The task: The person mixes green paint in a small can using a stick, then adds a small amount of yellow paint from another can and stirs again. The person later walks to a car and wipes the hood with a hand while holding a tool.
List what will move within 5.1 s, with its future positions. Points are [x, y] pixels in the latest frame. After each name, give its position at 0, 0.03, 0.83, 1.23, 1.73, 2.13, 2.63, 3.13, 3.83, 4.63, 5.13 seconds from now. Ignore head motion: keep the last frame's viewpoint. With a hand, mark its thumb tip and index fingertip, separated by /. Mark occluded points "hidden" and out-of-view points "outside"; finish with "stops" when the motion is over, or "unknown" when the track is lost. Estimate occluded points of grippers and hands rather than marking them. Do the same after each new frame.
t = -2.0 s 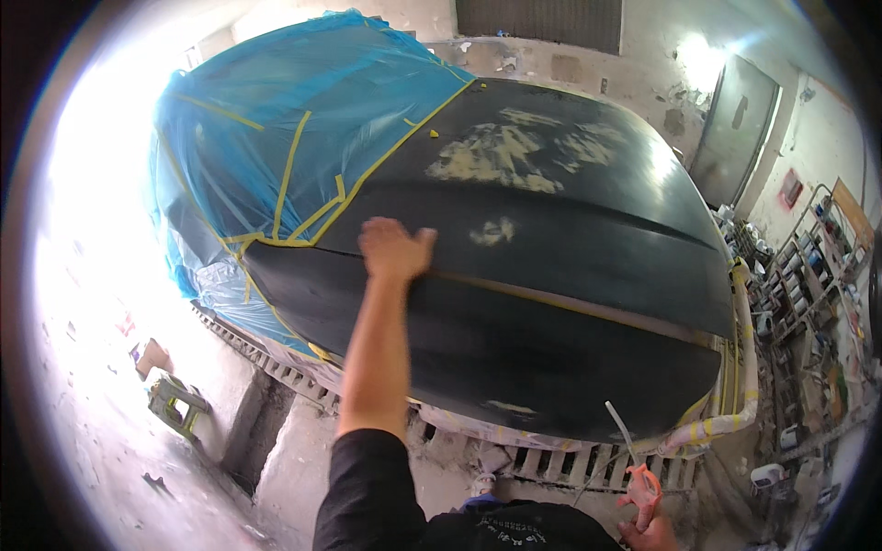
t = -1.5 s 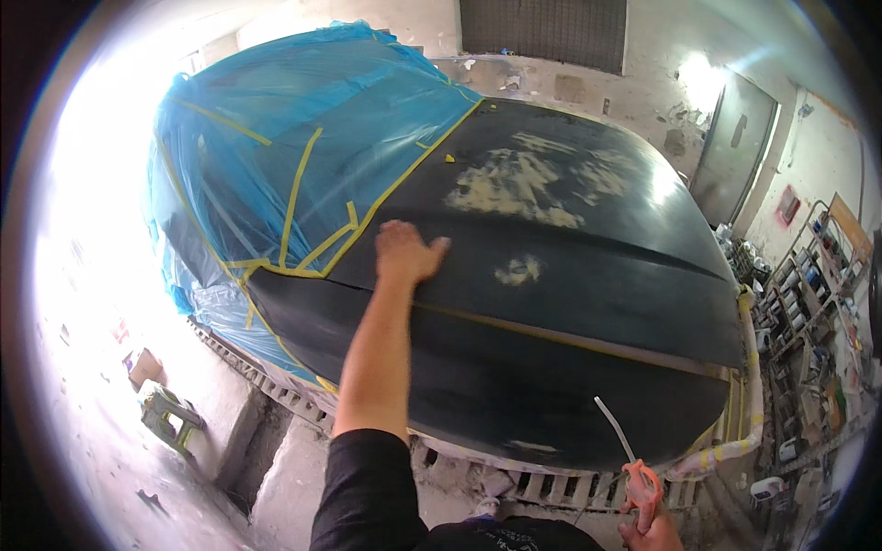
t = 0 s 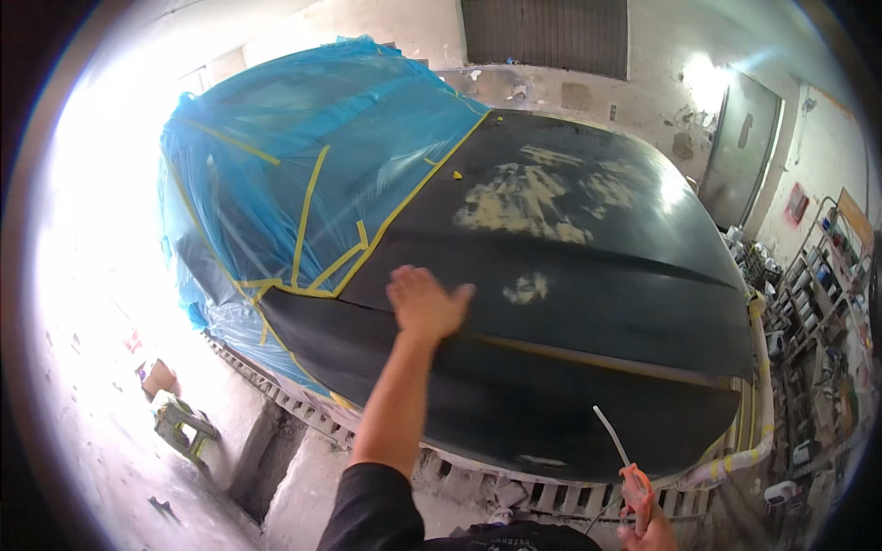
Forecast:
orange air blow gun with long metal nozzle: [634, 481] [635, 481] [655, 464] [638, 437] [603, 431] [601, 443] [603, 439] [635, 453] [647, 464] [702, 501] [699, 498]
left hand: [465, 290]/[417, 271] [488, 291]/[440, 268] [546, 281]/[508, 251] [451, 206]/[424, 194] [474, 234]/[462, 208] [463, 185]/[449, 173] [516, 194]/[493, 174] [658, 294]/[663, 260] [633, 292]/[637, 263] [695, 312]/[670, 273] [640, 331]/[640, 291]
right hand: [624, 525]/[631, 486] [625, 526]/[633, 487] [640, 504]/[646, 474] [627, 481]/[628, 442] [604, 476]/[595, 423] [601, 483]/[599, 444] [608, 477]/[605, 438] [617, 494]/[633, 450] [624, 508]/[640, 483] [685, 536]/[700, 512] [678, 535]/[695, 503]

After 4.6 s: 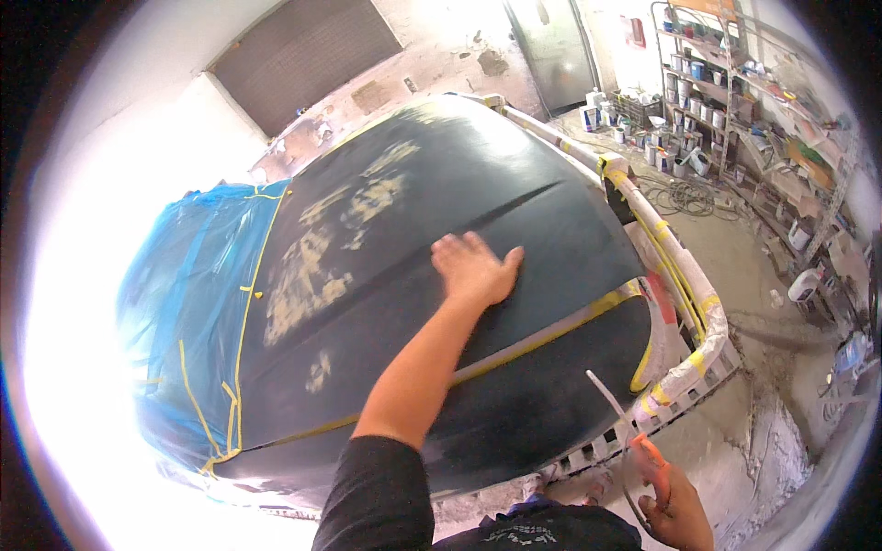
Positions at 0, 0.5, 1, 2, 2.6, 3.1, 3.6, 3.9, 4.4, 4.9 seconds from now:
orange air blow gun with long metal nozzle: [648, 455] [626, 466] [625, 470] [533, 450] [513, 424] [550, 441] [502, 434] [501, 435] [581, 446] [702, 438]
left hand: [514, 251]/[464, 234] [448, 328]/[426, 288] [460, 301]/[427, 281] [271, 338]/[251, 343] [322, 255]/[303, 252] [310, 230]/[296, 238] [310, 241]/[294, 247] [385, 208]/[367, 202] [344, 234]/[326, 230] [548, 192]/[520, 172]
right hand: [643, 504]/[651, 468] [618, 517]/[623, 474] [616, 518]/[626, 484] [521, 498]/[535, 448] [511, 481]/[501, 422] [528, 494]/[539, 444] [494, 485]/[500, 432] [492, 483]/[499, 431] [563, 506]/[581, 472] [705, 487]/[712, 455]

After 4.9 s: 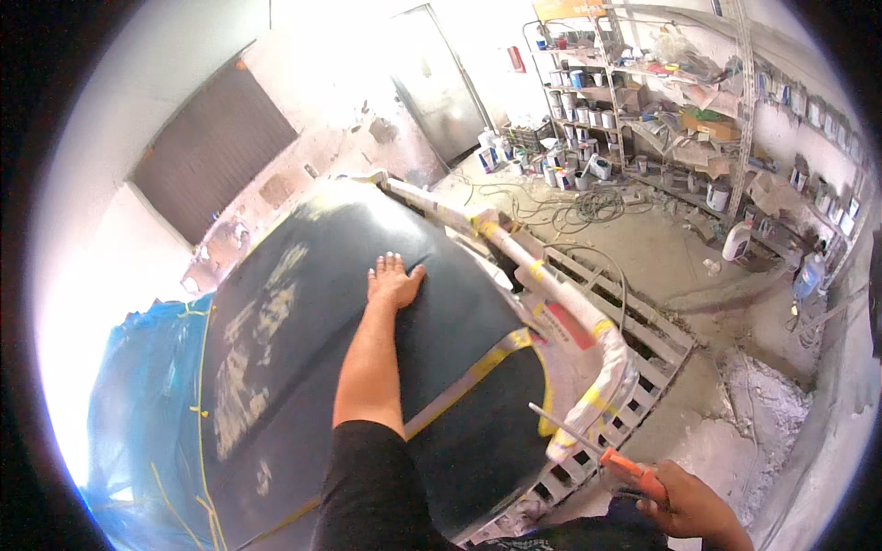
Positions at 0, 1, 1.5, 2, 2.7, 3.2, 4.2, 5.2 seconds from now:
orange air blow gun with long metal nozzle: [622, 466] [678, 415] [738, 340] [711, 291] [648, 234] [606, 174] [481, 173] [432, 156]
left hand: [421, 267]/[395, 254] [507, 360]/[515, 333] [402, 377]/[361, 388] [465, 309]/[412, 309] [465, 300]/[430, 286] [417, 272]/[387, 292] [432, 274]/[395, 282] [391, 252]/[371, 261]
right hand: [640, 510]/[641, 477] [705, 451]/[692, 417] [770, 365]/[750, 350] [746, 300]/[727, 290] [676, 220]/[653, 224] [628, 164]/[610, 172] [499, 160]/[488, 168] [449, 147]/[436, 155]

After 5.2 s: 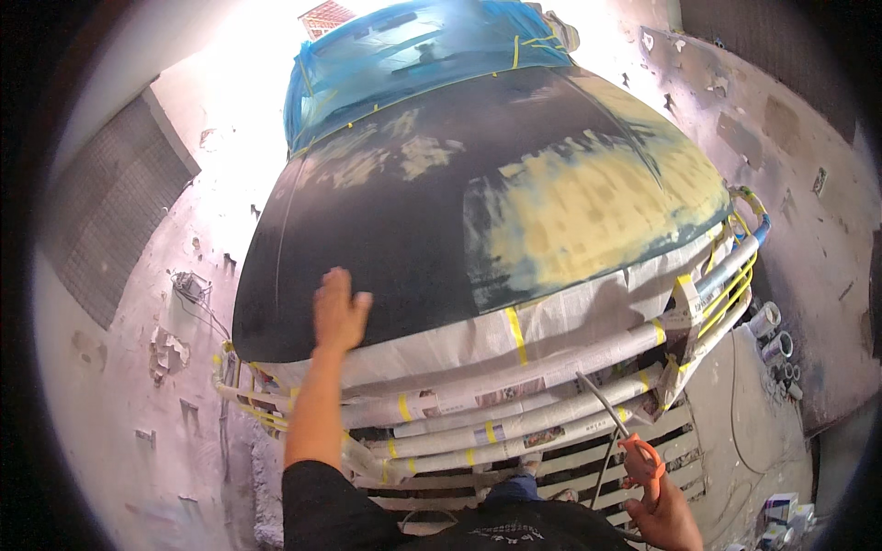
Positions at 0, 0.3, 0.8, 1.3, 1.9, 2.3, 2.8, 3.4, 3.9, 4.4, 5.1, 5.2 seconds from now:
orange air blow gun with long metal nozzle: [639, 455] [642, 427] [656, 372] [636, 348] [650, 361] [665, 390] [671, 431] [664, 444] [664, 457] [678, 456] [766, 367] [771, 357]
left hand: [366, 298]/[341, 271] [350, 217]/[323, 223] [492, 185]/[478, 165] [376, 158]/[354, 165] [446, 188]/[437, 163] [589, 247]/[596, 200] [561, 165]/[531, 146] [576, 286]/[587, 247] [621, 268]/[643, 255] [374, 296]/[345, 277] [665, 173]/[643, 147] [678, 196]/[663, 165]
right hand: [631, 505]/[635, 467] [632, 483]/[633, 439] [640, 428]/[644, 396] [628, 402]/[621, 359] [640, 419]/[643, 370] [650, 443]/[659, 400] [653, 483]/[665, 457] [655, 492]/[667, 464] [653, 504]/[666, 480] [678, 502]/[681, 477] [766, 407]/[766, 382] [772, 397]/[771, 376]

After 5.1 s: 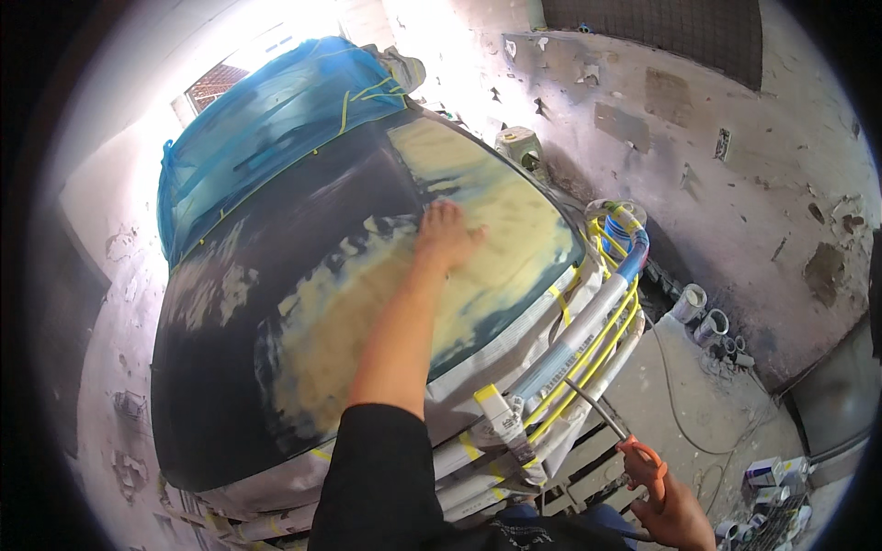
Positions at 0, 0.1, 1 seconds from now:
orange air blow gun with long metal nozzle: [639, 456] [646, 443] [728, 338]
left hand: [482, 230]/[455, 203] [498, 258]/[476, 222] [494, 288]/[467, 260]
right hand: [638, 506]/[640, 472] [646, 494]/[649, 464] [754, 362]/[741, 341]

